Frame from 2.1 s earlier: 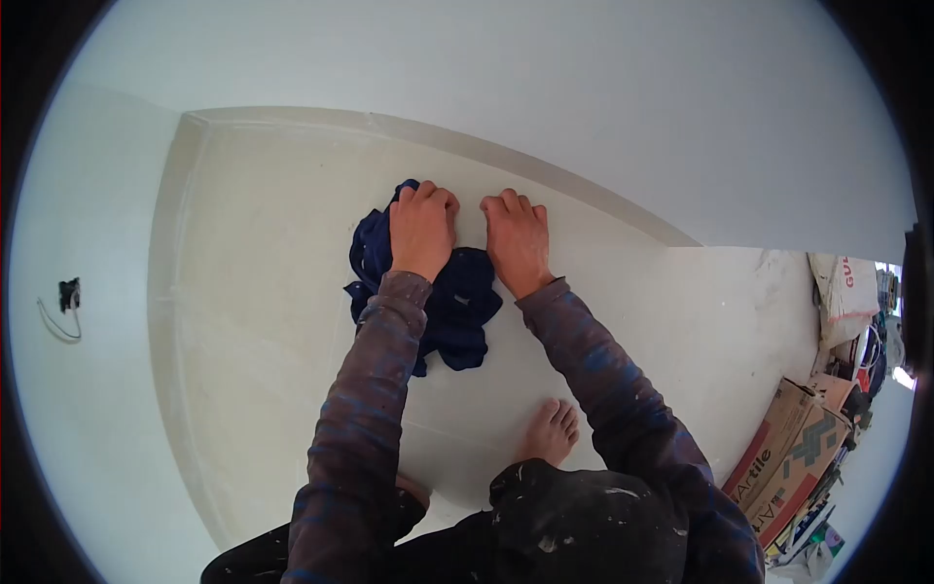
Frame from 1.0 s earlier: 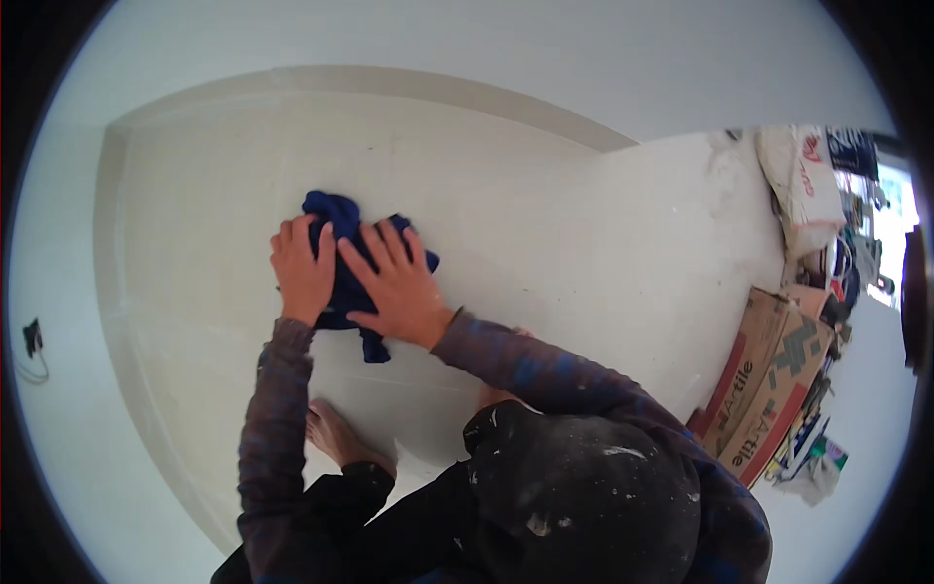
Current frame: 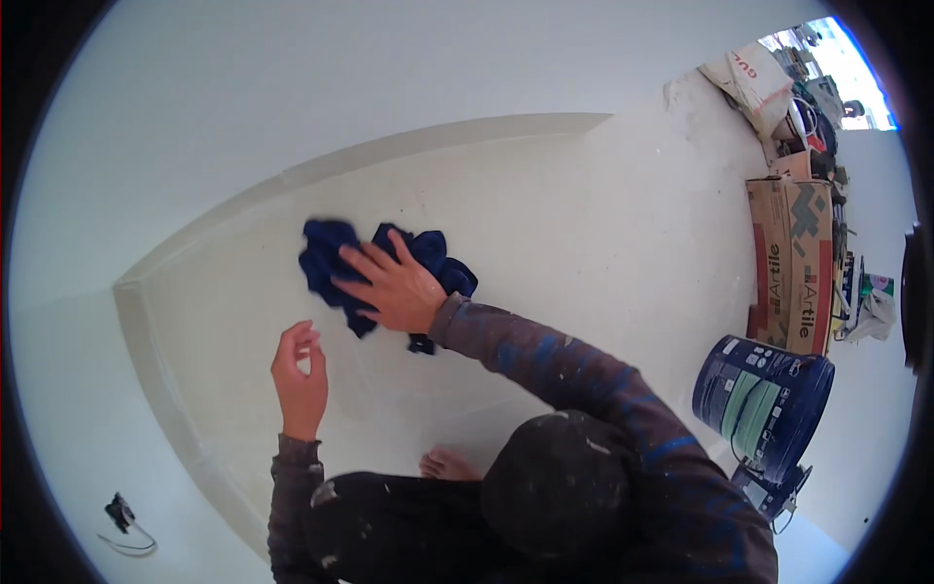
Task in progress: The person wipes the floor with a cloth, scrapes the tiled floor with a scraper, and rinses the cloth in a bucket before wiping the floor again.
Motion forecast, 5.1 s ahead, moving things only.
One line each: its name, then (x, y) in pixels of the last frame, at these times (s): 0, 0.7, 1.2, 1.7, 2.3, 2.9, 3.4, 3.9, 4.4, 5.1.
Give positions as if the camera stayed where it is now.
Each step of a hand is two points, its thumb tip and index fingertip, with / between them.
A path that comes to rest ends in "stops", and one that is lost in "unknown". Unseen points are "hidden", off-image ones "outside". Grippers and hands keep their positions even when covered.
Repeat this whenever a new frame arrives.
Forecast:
dark blue cloth: (376, 274) (644, 252) (428, 356) (600, 189) (378, 335) (445, 379) stops
left hand: (313, 342)/(309, 320) (366, 400)/(358, 384) (379, 378)/(367, 360) (359, 400)/(351, 388) (331, 414)/(321, 404) (454, 462)/(444, 433) outside outside outside/(769, 573) outside/(754, 582)
right hand: (364, 313)/(337, 280) (631, 256)/(656, 231) (428, 407)/(406, 378) (580, 193)/(594, 164) (376, 389)/(349, 372) (804, 483)/(778, 452) outside outside outside outside

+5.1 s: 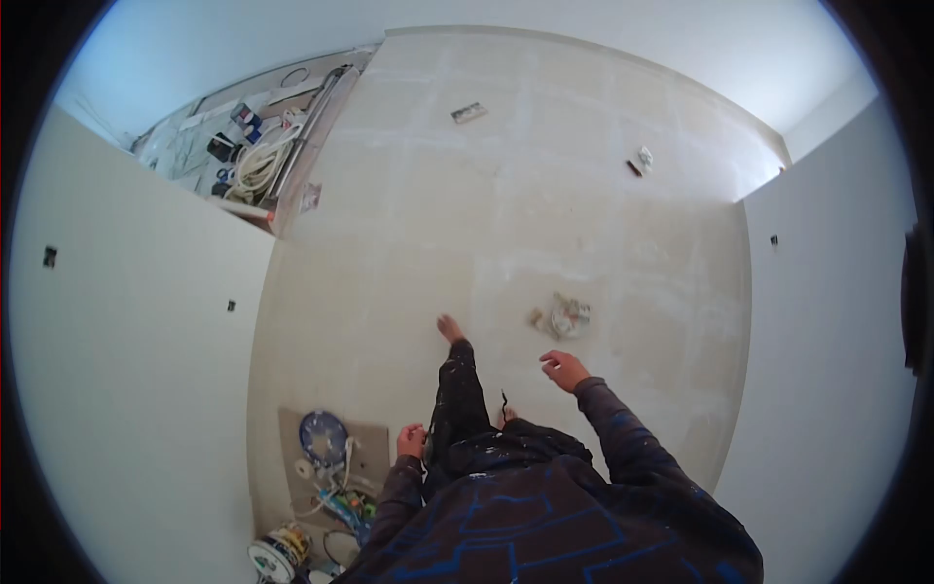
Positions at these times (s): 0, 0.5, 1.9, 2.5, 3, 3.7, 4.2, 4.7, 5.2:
wide metal scraper with wooden handle: (467, 112) (467, 112) (396, 130) (354, 320) (334, 502) outside outside outside outside
left hand: (421, 425)/(419, 422) (429, 186)/(430, 188) (437, 227)/(443, 233) (466, 334)/(465, 327) (471, 486)/(473, 470) outside outside outside outside
right hand: (540, 368)/(541, 362) (492, 155)/(495, 161) (411, 121)/(400, 124) (351, 301)/(353, 308) (323, 498)/(325, 495) outside outside outside outside

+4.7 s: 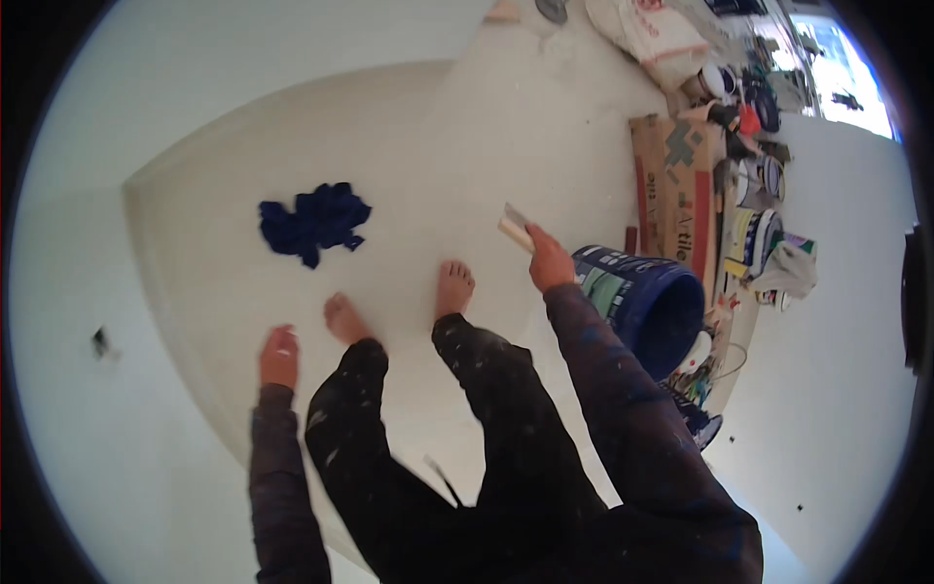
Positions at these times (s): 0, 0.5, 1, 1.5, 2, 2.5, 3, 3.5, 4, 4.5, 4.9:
wide metal scraper with wooden handle: (522, 234) (561, 178) (591, 163) (590, 150) (576, 151) (542, 142) (539, 145) (526, 164) (548, 62) (528, 77) (515, 82)
left hand: (287, 337)/(288, 325) (332, 234)/(332, 223) (337, 228)/(336, 217) (337, 226)/(334, 216) (337, 224)/(334, 215) (343, 193)/(345, 179) (420, 158)/(437, 131) stops
right hand: (539, 249)/(530, 226) (567, 195)/(565, 176) (593, 181)/(591, 162) (594, 165)/(594, 150) (581, 164)/(579, 149) (549, 152)/(543, 138) (551, 158)/(542, 140) (527, 166)/(524, 152) (554, 66)/(549, 59) (535, 77)/(527, 67) (596, 69)/(597, 61)

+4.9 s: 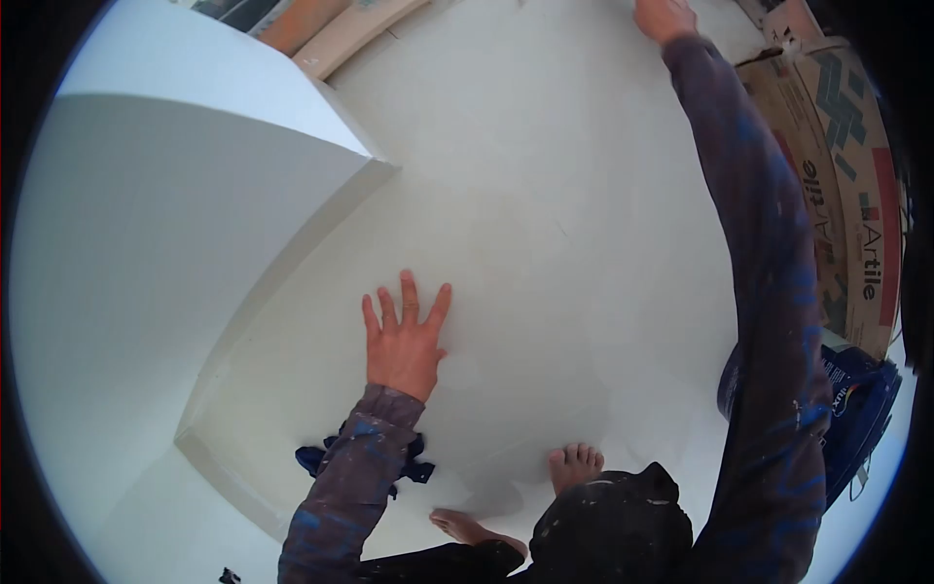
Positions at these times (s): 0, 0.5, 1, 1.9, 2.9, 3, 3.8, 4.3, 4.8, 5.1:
dark blue cloth: (394, 463) (394, 463) (394, 463) (394, 463) (361, 447) (353, 455) (337, 477) (323, 471) (304, 421) (348, 427)
wide metal scraper with wooden handle: (528, 108) (506, 143) (516, 211) (496, 364) (472, 438) (445, 432) (284, 381) (357, 420) (490, 418) (491, 428)
right hand: outside (505, 150)/(481, 132) (524, 213)/(509, 199) (541, 387)/(514, 343) (485, 452)/(441, 446) (455, 444)/(414, 440) (288, 389)/(276, 380) (380, 434)/(331, 427) (497, 432)/(455, 418) (505, 442)/(463, 435)

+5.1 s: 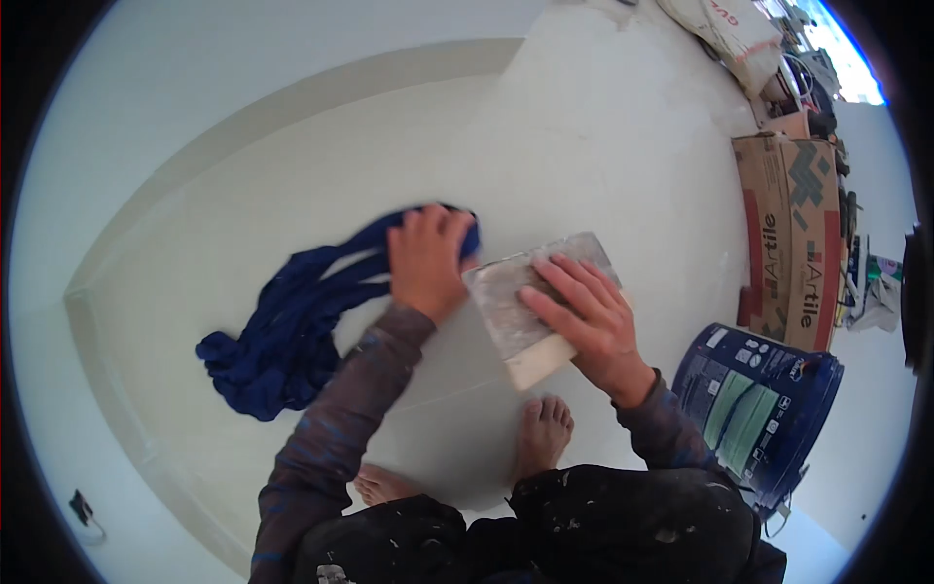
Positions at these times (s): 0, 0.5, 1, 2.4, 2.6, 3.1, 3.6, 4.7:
dark blue cloth: (309, 310) (256, 408) (257, 401) (310, 359) (313, 448) (390, 464) (441, 317) (332, 330)
wide metal scraper with wooden handle: (540, 304) (315, 326) (415, 329) (612, 420) (621, 412) (621, 412) hidden (611, 412)
left hand: (463, 260)/(465, 222) (282, 388)/(262, 374) (268, 373)/(244, 359) (203, 371)/(211, 371) (209, 423)/(216, 423) (413, 461)/(411, 437) (438, 376)/(448, 342) (340, 411)/(328, 396)
right hand: (557, 318)/(526, 290) (316, 333)/(304, 275) (405, 337)/(382, 287) (598, 434)/(604, 404) (522, 439)/(526, 393) (482, 386)/(471, 370) (493, 264)/(551, 225) (584, 452)/(592, 409)

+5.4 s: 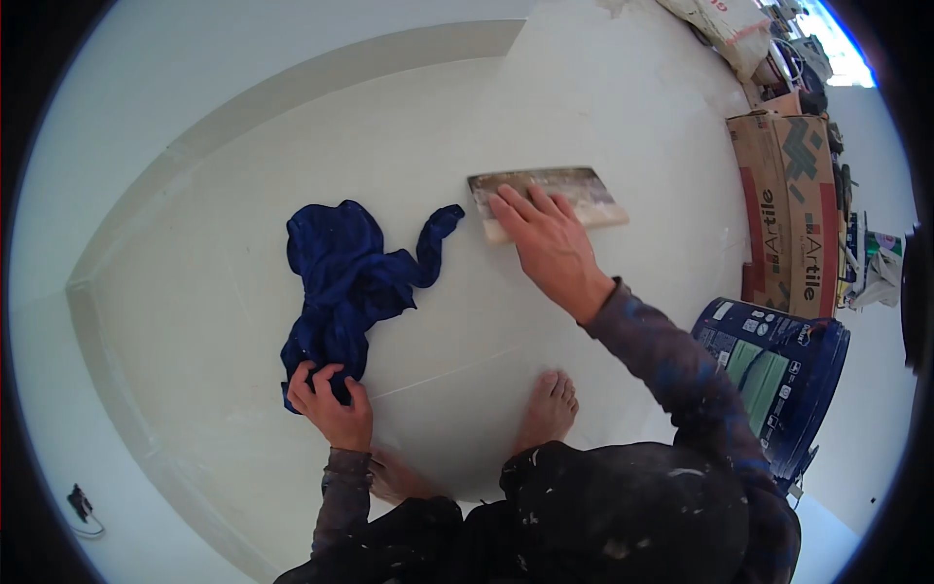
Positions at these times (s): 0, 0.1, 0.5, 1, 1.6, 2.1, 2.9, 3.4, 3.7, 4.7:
dark blue cloth: (347, 286) (346, 284) (348, 285) (332, 294) (323, 302) (323, 313) (327, 321) (353, 334) (456, 357) (365, 276)
wide metal scraper with wooden handle: (544, 201) (532, 172) (521, 132) (534, 233) (466, 169) (556, 280) (597, 369) (611, 401) stops
left hand: (346, 382)/(335, 367) (344, 383)/(333, 368) (348, 385)/(336, 370) (408, 315)/(408, 295) (367, 343)/(363, 343) (344, 383)/(284, 359) (335, 398)/(279, 372) (342, 405)/(304, 375) (400, 393)/(401, 349) (375, 365)/(362, 354)
right hand: (529, 229)/(505, 200) (513, 194)/(486, 170) (495, 153)/(467, 128) (508, 261)/(476, 232) (428, 203)/(402, 169) (531, 315)/(498, 274) (566, 395)/(581, 344) (352, 352)/(349, 305) (489, 356)/(512, 313) (344, 204)/(341, 141)

